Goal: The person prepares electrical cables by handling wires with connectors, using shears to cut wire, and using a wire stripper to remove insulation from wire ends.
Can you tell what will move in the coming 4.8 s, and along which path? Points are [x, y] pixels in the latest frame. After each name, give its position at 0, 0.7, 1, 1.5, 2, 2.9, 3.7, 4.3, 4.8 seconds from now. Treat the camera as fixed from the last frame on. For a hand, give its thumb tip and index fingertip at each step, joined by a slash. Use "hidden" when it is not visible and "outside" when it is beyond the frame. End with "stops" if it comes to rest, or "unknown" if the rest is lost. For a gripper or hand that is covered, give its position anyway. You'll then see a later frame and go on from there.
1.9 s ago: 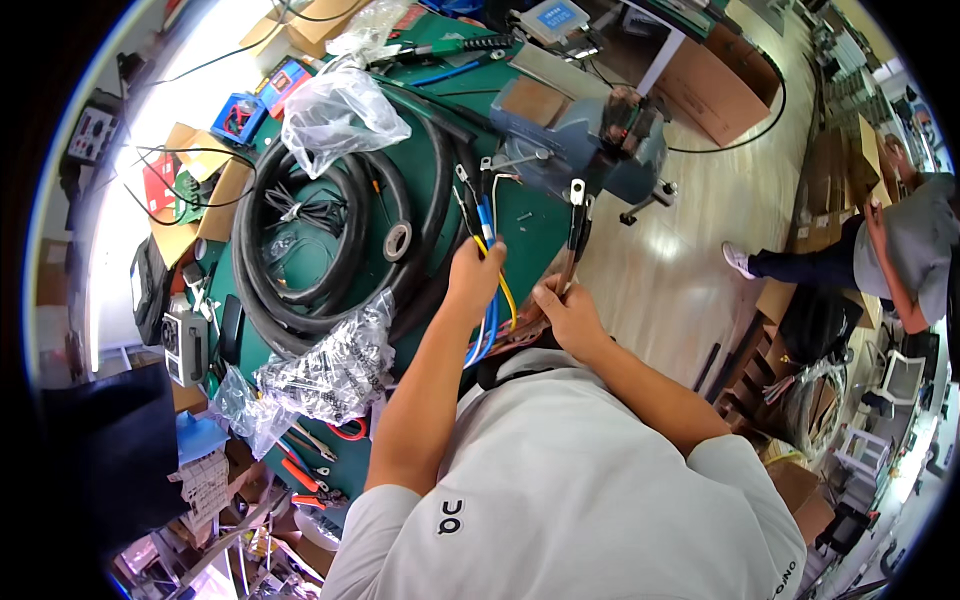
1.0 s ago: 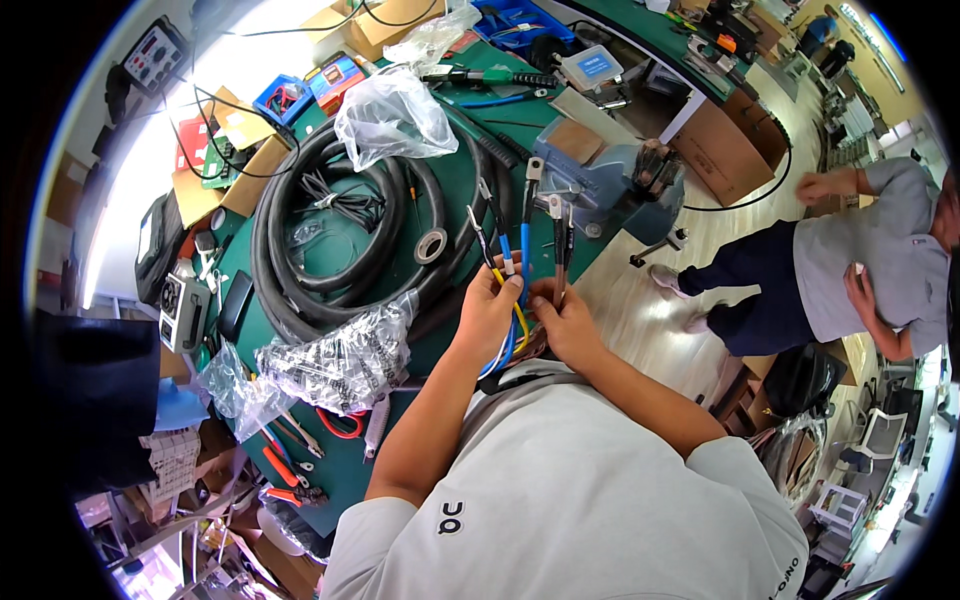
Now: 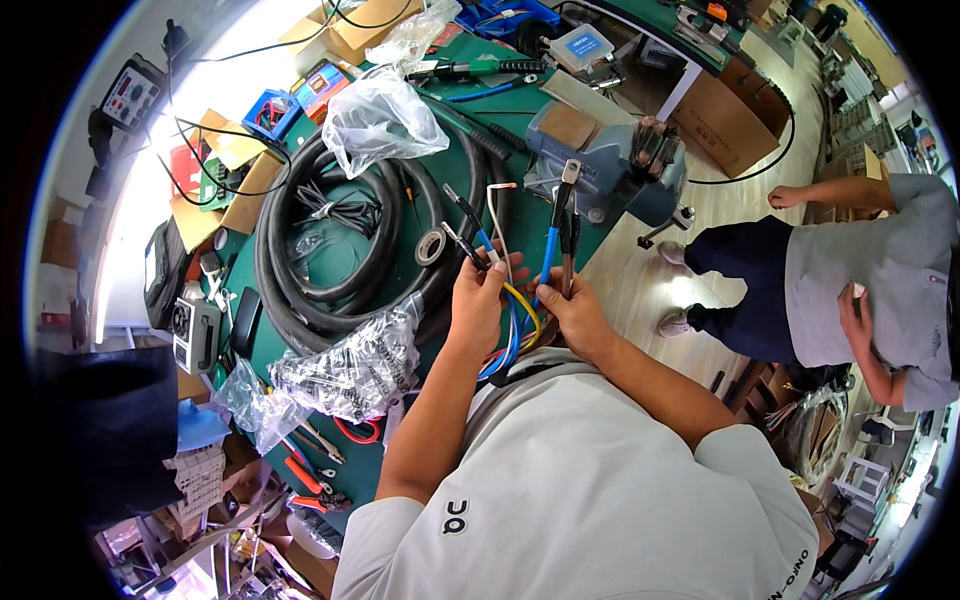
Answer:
multicolored cable wires with metal lugs: [522, 303] [539, 274] [542, 267] [508, 292] [516, 283] [540, 302] [531, 276] stops
plug wrapped in printed plastic bag: [354, 367] [354, 367] [354, 367] [354, 367] [354, 367] [354, 367] [336, 367] [315, 325] [311, 325]
left hand: [501, 262]/[501, 248] [550, 272]/[542, 251] [567, 277]/[566, 269] [510, 243]/[517, 250] [521, 237]/[521, 239] [395, 400]/[379, 409] [323, 379]/[321, 366] [272, 332]/[298, 329] [283, 367]/[270, 361]
right hand: [540, 286]/[536, 280] [543, 280]/[535, 268] [539, 289]/[532, 264] [583, 318]/[583, 301] [573, 326]/[564, 312] [551, 357]/[539, 355] [462, 345]/[450, 330] [479, 323]/[474, 307] [552, 286]/[577, 260]

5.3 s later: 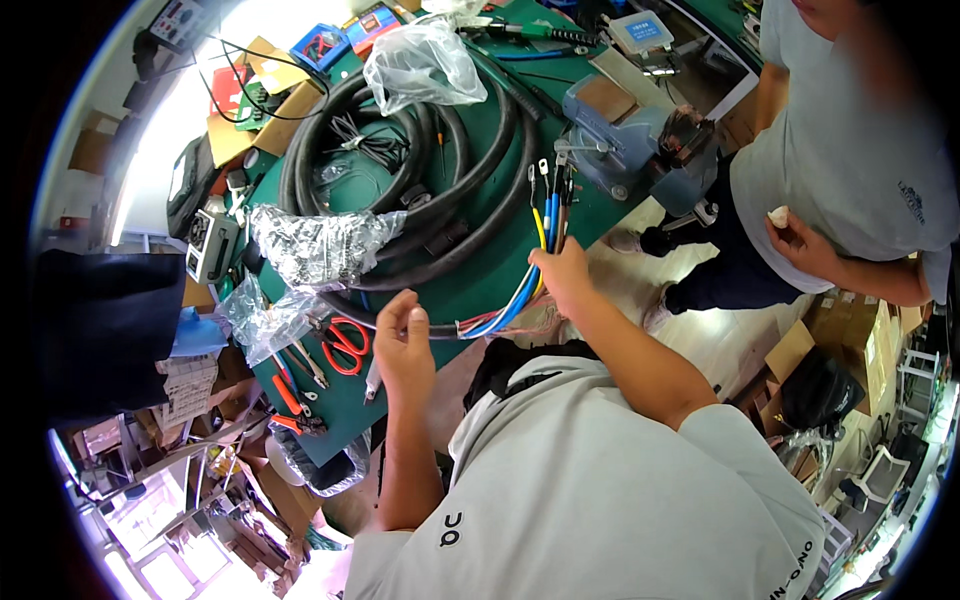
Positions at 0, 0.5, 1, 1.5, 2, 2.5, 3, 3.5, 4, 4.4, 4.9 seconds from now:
multicolored cable wires with metal lugs: [546, 247] [504, 242] [501, 238] [532, 231] [528, 238] [514, 245] [512, 230] [528, 233] [534, 228] [537, 228] [541, 247]
red-handled scissors: [341, 342] [341, 342] [341, 342] [341, 342] [341, 342] [341, 342] [341, 342] [341, 342] [334, 338] [284, 336] [286, 296]
left hand: [415, 309]/[409, 295] [458, 276]/[452, 263] [408, 318]/[406, 308] [387, 367]/[357, 363] [347, 352]/[328, 352] [348, 349]/[323, 347] [333, 344]/[315, 341] [344, 347]/[319, 354] [330, 339]/[327, 349] [271, 343]/[275, 345] [279, 298]/[269, 303]
right hand: [534, 251]/[547, 250] [505, 255]/[527, 252] [503, 245]/[525, 242] [533, 237]/[548, 240] [530, 248]/[538, 247] [509, 254]/[512, 252] [509, 240]/[513, 246] [527, 248]/[551, 250] [537, 242]/[561, 244] [537, 245]/[563, 245] [539, 259]/[554, 262]

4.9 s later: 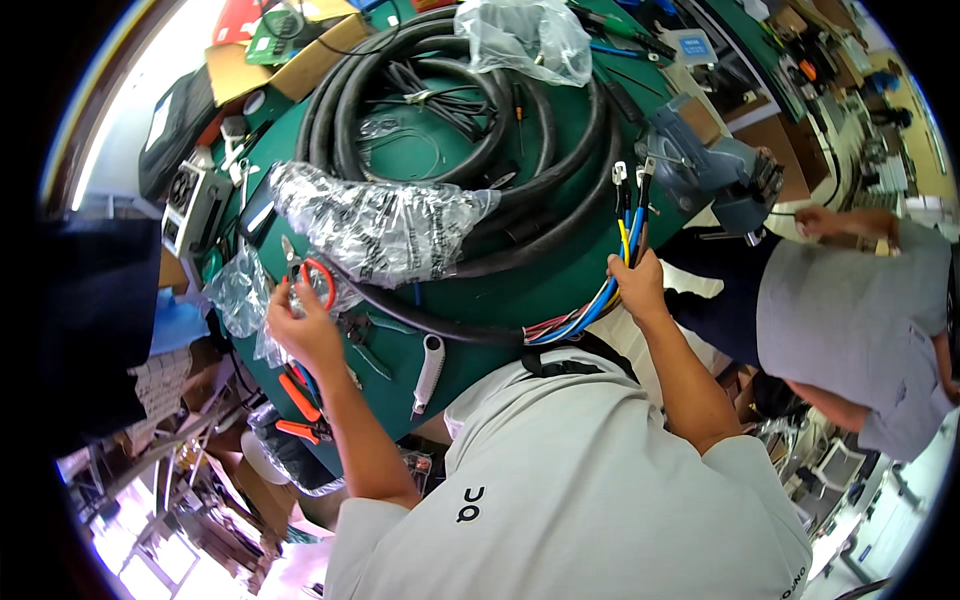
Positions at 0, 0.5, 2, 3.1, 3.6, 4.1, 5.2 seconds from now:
multicolored cable wires with metal lugs: [630, 247] [621, 252] [613, 289] stops
left hand: [305, 281]/[285, 287] [373, 249]/[365, 232] [356, 246]/[357, 241] [386, 347]/[378, 337] [461, 449]/[454, 436] [474, 433]/[470, 419] [415, 376]/[392, 350]
right hand: [612, 256]/[621, 259] [601, 257]/[617, 262] [636, 343]/[637, 347] [651, 367]/[648, 372] [660, 396]/[659, 401] [662, 386]/[659, 392] [635, 392]/[631, 395]

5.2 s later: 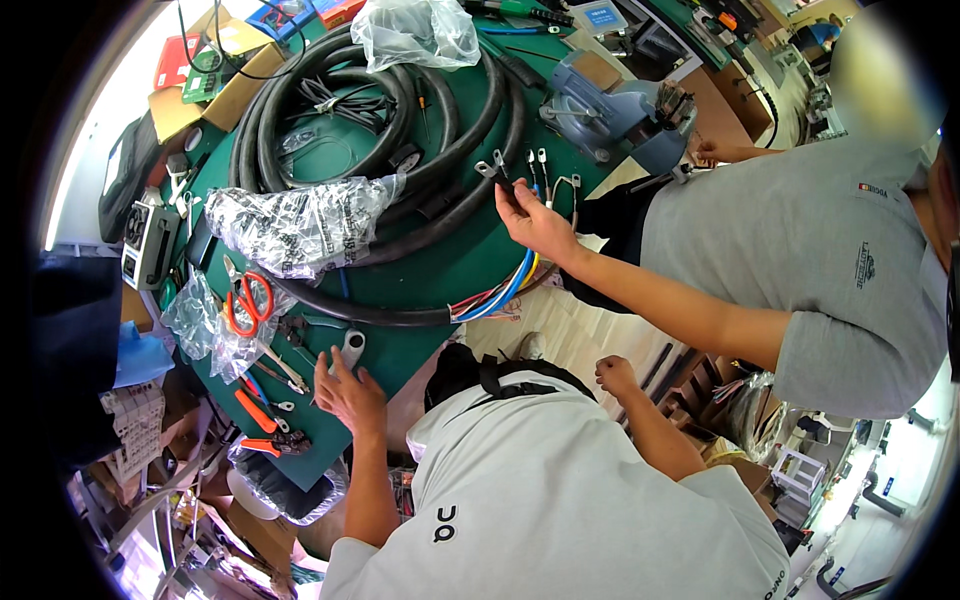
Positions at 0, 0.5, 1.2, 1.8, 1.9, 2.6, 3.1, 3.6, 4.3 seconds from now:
left hand: [361, 374]/[334, 349] [377, 352]/[343, 336] stops
right hand: [599, 364]/[596, 368] [613, 370]/[610, 376] [623, 368]/[619, 374] [618, 365]/[616, 372] [616, 365]/[616, 371] [613, 346]/[611, 353] [613, 356]/[612, 361] [609, 338]/[608, 341] [611, 346]/[608, 350]

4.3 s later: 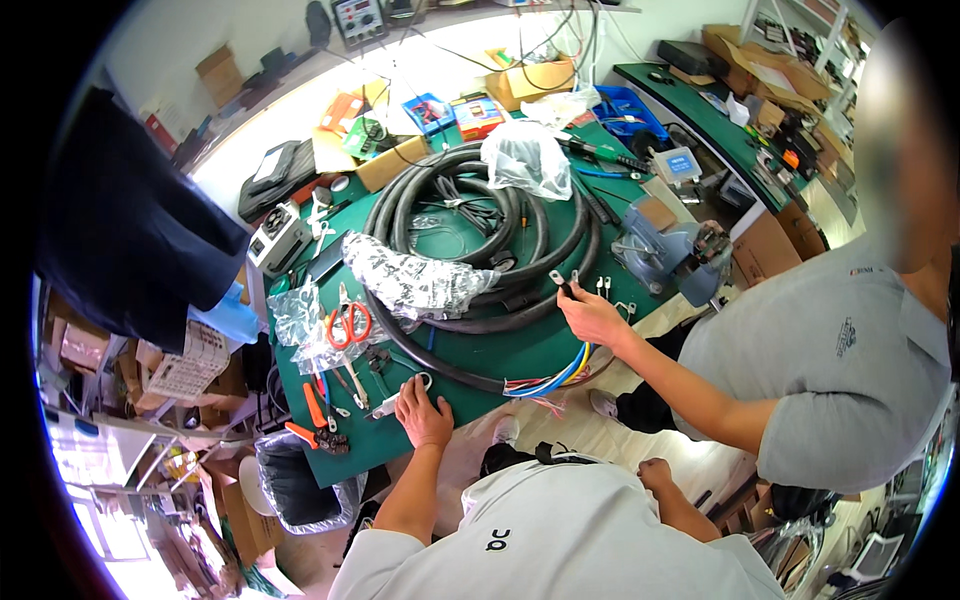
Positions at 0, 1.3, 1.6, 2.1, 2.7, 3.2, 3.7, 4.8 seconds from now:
left hand: [440, 401]/[418, 377] [437, 401]/[415, 375] [437, 400]/[414, 375] [436, 401]/[414, 376] [436, 402]/[414, 375] [435, 401]/[414, 375] [433, 401]/[413, 375] [457, 434]/[437, 410]
right hand: [641, 465]/[638, 469] [634, 478]/[631, 485] [634, 476]/[631, 483] [636, 484]/[633, 494] [632, 481]/[629, 489] [629, 482]/[626, 489] [628, 483]/[625, 490] [642, 508]/[638, 512]

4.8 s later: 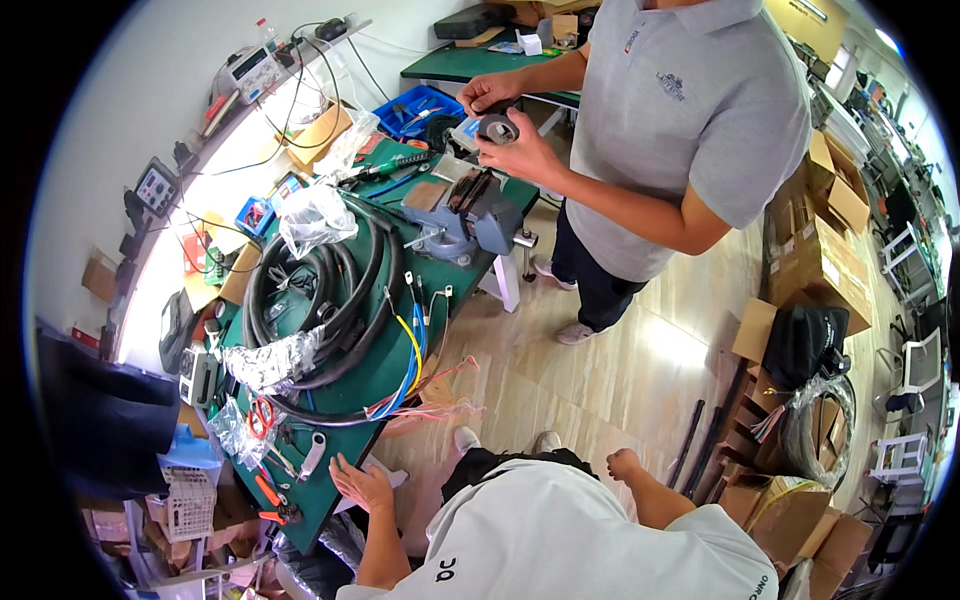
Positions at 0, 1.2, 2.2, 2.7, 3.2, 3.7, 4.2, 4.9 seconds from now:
multicolored cable wires with metal lugs: [414, 357] [414, 357] [414, 357] [414, 357] [414, 357] [414, 357] [427, 343] [422, 338]
left hand: [366, 468]/[338, 455] [353, 405]/[329, 391] [414, 439]/[393, 431] [417, 435]/[399, 429] [430, 439]/[417, 432] [423, 393]/[412, 386] [404, 311]/[407, 318] [402, 307]/[415, 315]
right hand: [609, 459]/[608, 465] [608, 422]/[608, 428] [636, 382]/[638, 389] [637, 377]/[638, 384] [637, 376]/[638, 381] [637, 384]/[638, 389] [622, 390]/[624, 397] [610, 381]/[613, 390]

